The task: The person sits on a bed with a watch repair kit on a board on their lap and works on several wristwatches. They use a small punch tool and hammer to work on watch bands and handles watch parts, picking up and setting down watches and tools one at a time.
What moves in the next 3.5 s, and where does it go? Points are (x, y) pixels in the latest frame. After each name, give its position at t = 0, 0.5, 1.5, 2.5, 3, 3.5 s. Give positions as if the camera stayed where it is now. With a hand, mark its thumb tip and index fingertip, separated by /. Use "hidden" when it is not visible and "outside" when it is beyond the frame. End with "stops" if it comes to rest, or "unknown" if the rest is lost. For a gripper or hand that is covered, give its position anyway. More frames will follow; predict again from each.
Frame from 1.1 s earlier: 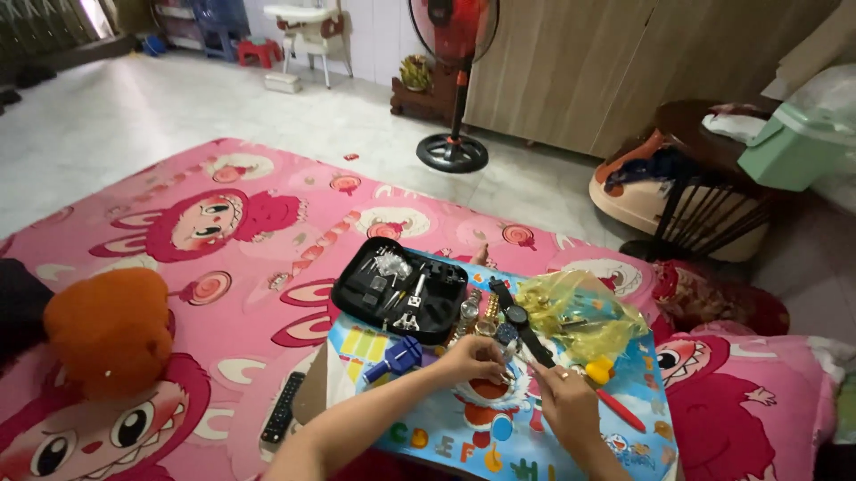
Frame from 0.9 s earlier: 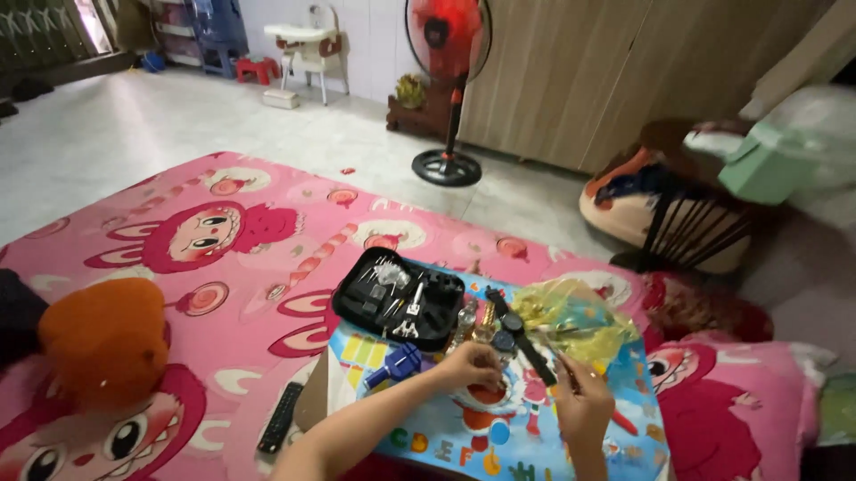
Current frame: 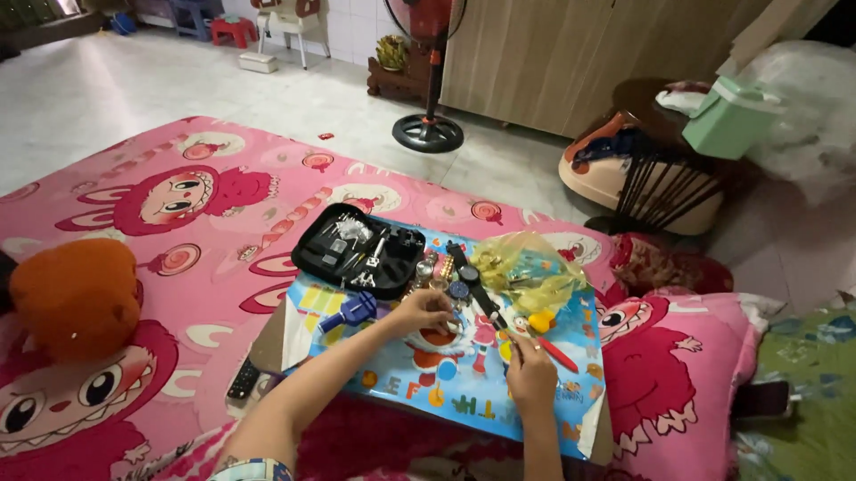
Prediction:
thin metal tool: (514, 341) (516, 353) (482, 308) (484, 312) (482, 322) (478, 320)
right hand: (514, 350)/(514, 335) (516, 357)/(514, 346) (489, 322)/(487, 307) (482, 314)/(483, 302) (482, 327)/(478, 312) (477, 328)/(471, 314)

